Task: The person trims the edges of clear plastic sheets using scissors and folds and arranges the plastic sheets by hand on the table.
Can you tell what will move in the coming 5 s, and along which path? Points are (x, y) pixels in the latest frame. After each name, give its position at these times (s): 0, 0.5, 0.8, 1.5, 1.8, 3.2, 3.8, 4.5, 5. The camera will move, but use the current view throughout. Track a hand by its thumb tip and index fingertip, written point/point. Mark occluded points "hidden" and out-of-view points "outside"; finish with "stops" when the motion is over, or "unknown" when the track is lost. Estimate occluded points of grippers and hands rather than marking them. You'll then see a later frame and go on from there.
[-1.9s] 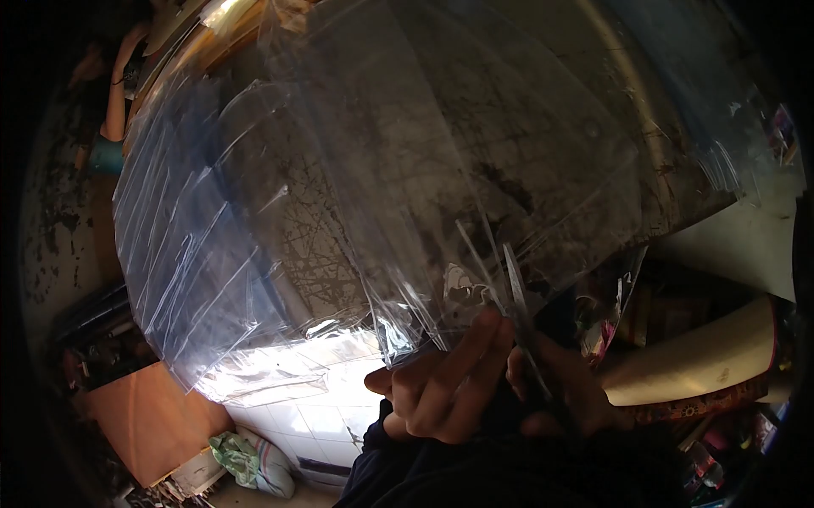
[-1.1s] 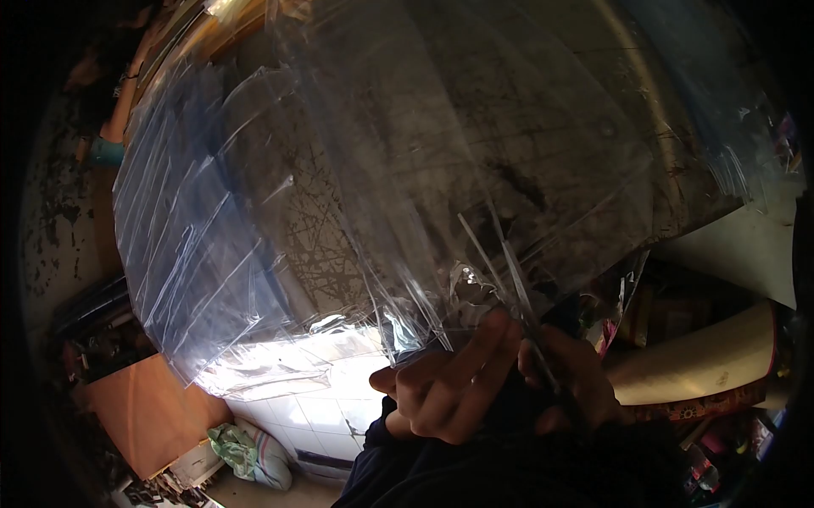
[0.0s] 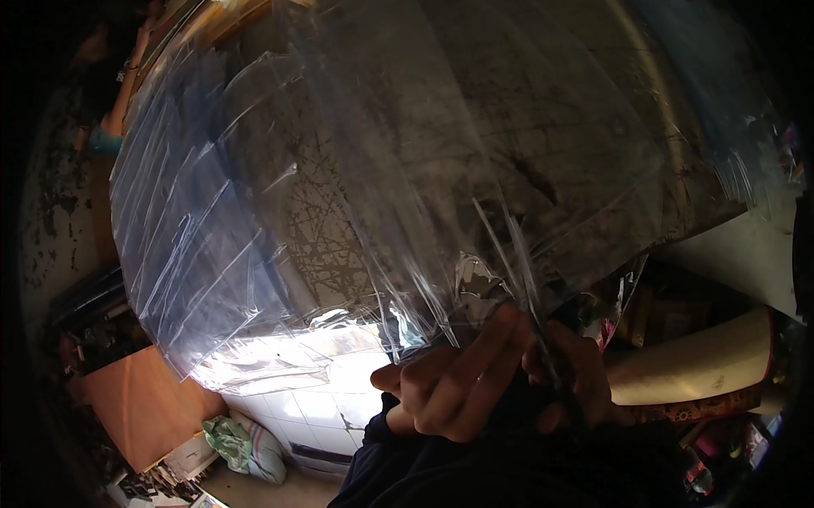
large black-handled scissors: (534, 312) (534, 310) (537, 311) (531, 302) (536, 304) (678, 164) stops
folded clear plastic sheet: (413, 178) (416, 179) (418, 182) (414, 180) (421, 182) (416, 143) (413, 148) (418, 135) (417, 128)
left hand: (538, 388)/(511, 321) (541, 407)/(514, 317) (517, 333)/(510, 316) (513, 346)/(507, 312) (513, 334)/(509, 317) (492, 322)/(501, 307) (474, 337)/(481, 328) (471, 282)/(457, 248) (479, 286)/(463, 252)
right hand: (516, 444)/(524, 340) (520, 437)/(507, 350) (525, 425)/(511, 347) (499, 420)/(515, 343) (497, 421)/(514, 335) (591, 282)/(572, 259) (528, 322)/(522, 306) (558, 111)/(558, 92) (572, 103)/(584, 81)

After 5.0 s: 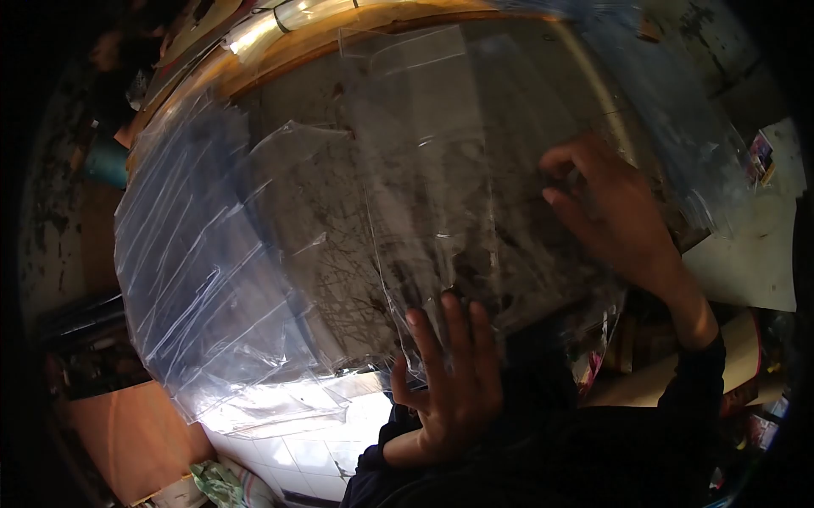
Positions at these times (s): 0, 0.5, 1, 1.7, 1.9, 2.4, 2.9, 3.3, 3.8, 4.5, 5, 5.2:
large black-handled scissors: (642, 212) (642, 212) (642, 212) (642, 212) (642, 216) (612, 361) (566, 361) (564, 357) (563, 354) (565, 353) (562, 346) (562, 344)
folded clear plastic sheet: (426, 203) (413, 218) (376, 254) (417, 214) (407, 220) (415, 228) (426, 234) stops
left hand: (480, 333)/(467, 306) (495, 335)/(467, 306) (505, 406)/(452, 346) (507, 294)/(505, 281) (513, 285)/(504, 280) (521, 268)/(514, 258) (520, 259)/(516, 252) (521, 252)/(518, 250) (521, 254)/(517, 249) (522, 254)/(515, 247) (507, 254)/(500, 240) (506, 253)/(497, 234)
right hand: (553, 183)/(562, 162) (492, 337)/(505, 297) (485, 308)/(470, 295) (647, 245)/(661, 202) (658, 276)/(669, 229) (577, 410)/(592, 367) (549, 428)/(571, 389) (545, 428)/(564, 394) (544, 428)/(565, 394) (544, 426)/(566, 393) (550, 415)/(566, 381) (545, 415)/(562, 379)

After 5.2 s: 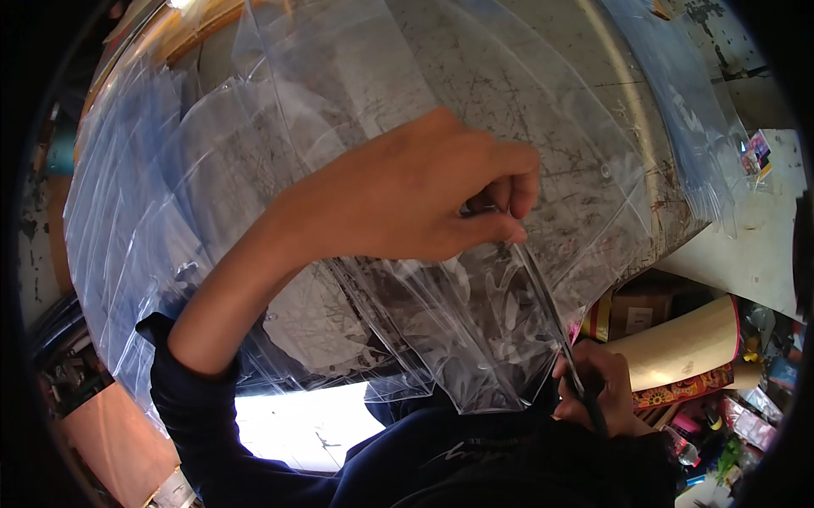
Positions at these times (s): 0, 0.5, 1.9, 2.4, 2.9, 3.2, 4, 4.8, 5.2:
large black-handled scissors: (562, 340) (561, 339) (563, 340) (559, 345) (557, 342) (557, 342) (559, 344) (557, 341) (663, 281)
folded clear plastic sheet: (404, 222) (403, 221) (400, 221) (399, 220) (396, 219) (397, 217) (396, 213) (394, 210) (389, 210)
left hand: (510, 241)/(500, 217) (509, 236)/(497, 213) (497, 222)/(503, 207) (487, 220)/(537, 168) (486, 218)/(533, 175) (486, 219)/(532, 175) (483, 216)/(539, 166) (480, 216)/(538, 156) (503, 256)/(527, 233)
right hand: (541, 415)/(558, 374) (539, 414)/(556, 369) (539, 424)/(554, 362) (536, 425)/(551, 358) (533, 426)/(550, 356) (535, 428)/(549, 360) (534, 428)/(552, 353) (530, 425)/(552, 357) (614, 351)/(640, 294)

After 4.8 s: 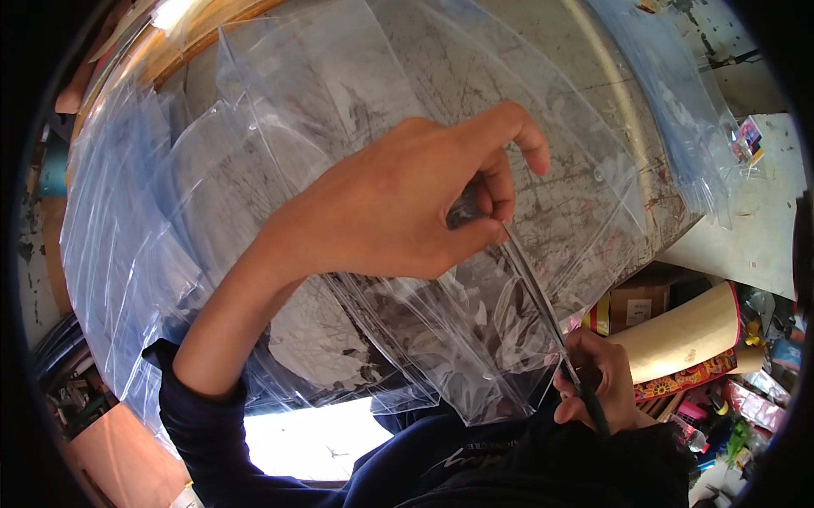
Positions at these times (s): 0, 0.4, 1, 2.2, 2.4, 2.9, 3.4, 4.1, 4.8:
large black-handled scissors: (558, 345) (660, 279) (611, 168) (611, 168) (599, 226) (642, 350) (579, 377) (570, 375) (563, 377)
folded clear plastic sheet: (392, 229) (386, 229) (383, 236) (350, 277) (358, 281) (381, 262) (391, 271) (400, 269) (397, 268)
left hand: (477, 229)/(532, 168) (502, 268)/(524, 244) (531, 312)/(546, 305) (490, 326)/(489, 302) (506, 329)/(506, 310) (505, 327)/(480, 317) (516, 316)/(490, 306) (515, 296)/(502, 289) (516, 274)/(529, 255)
right hand: (536, 427)/(554, 359) (614, 349)/(638, 292) (553, 336)/(578, 305) (599, 278)/(608, 206) (613, 279)/(620, 217) (621, 411)/(616, 339) (569, 408)/(594, 374) (564, 433)/(575, 393) (554, 434)/(563, 393)

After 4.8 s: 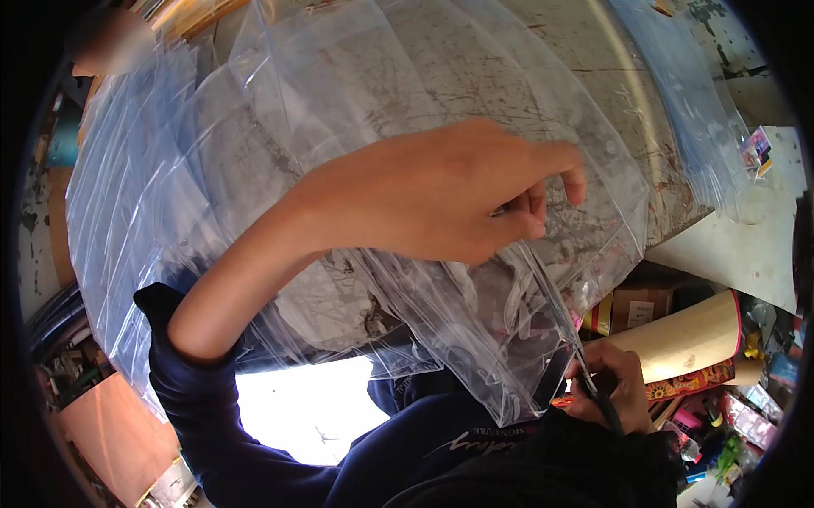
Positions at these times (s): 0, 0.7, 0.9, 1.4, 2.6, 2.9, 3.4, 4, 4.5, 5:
large black-handled scissors: (574, 343) (569, 335) (564, 335) (559, 331) (558, 328) (558, 322) (563, 316) (562, 313) stops
folded clear plastic sheet: (410, 216) (409, 207) (406, 211) (407, 209) (405, 213) (402, 209) (405, 205) (403, 205) stops
left hand: (529, 227)/(543, 212) (510, 214)/(506, 197) (511, 216)/(505, 195) (511, 209)/(507, 191) (506, 202)/(499, 190) (497, 195)/(492, 178) (498, 191)/(488, 172) (497, 187)/(485, 173) (495, 186)/(493, 157) (495, 183)/(494, 156)
right hand: (558, 415)/(568, 372) (549, 410)/(563, 364) (542, 407)/(558, 359) (538, 402)/(558, 354) (537, 398)/(560, 352) (539, 402)/(560, 349) (541, 404)/(561, 340) (536, 408)/(560, 339) (535, 411)/(560, 342) (538, 401)/(558, 335)

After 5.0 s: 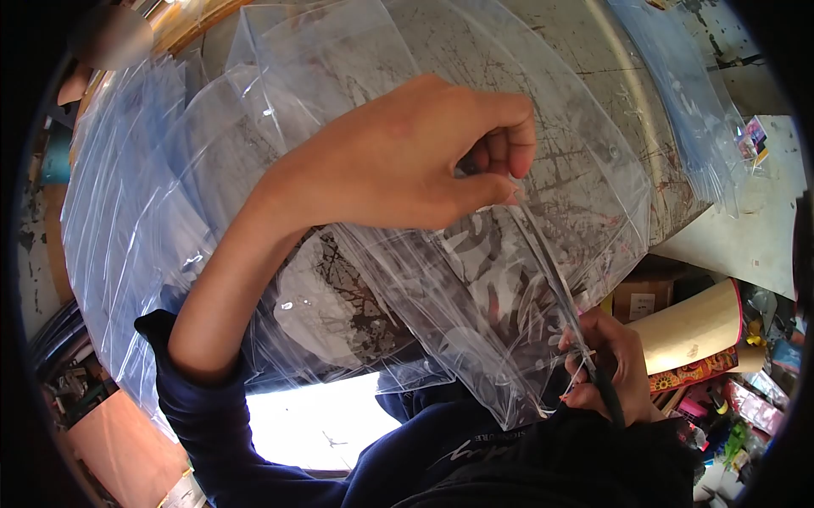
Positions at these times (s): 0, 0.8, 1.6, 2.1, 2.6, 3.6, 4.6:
large black-handled scissors: (572, 321) (563, 321) (561, 314) (563, 313) (562, 311) (630, 172) (607, 147)
folded clear plastic sheet: (407, 218) (402, 215) (399, 210) (397, 208) (395, 210) (386, 211) (389, 176)
left hand: (503, 196)/(503, 170) (482, 194)/(482, 172) (489, 184)/(476, 170) (489, 186)/(475, 168) (484, 184)/(473, 165) (521, 266)/(556, 251) (504, 339)/(532, 327)
right hand: (550, 406)/(566, 339) (543, 404)/(560, 340) (541, 405)/(558, 336) (539, 402)/(556, 331) (538, 398)/(555, 328) (633, 244)/(656, 182) (559, 298)/(551, 276)

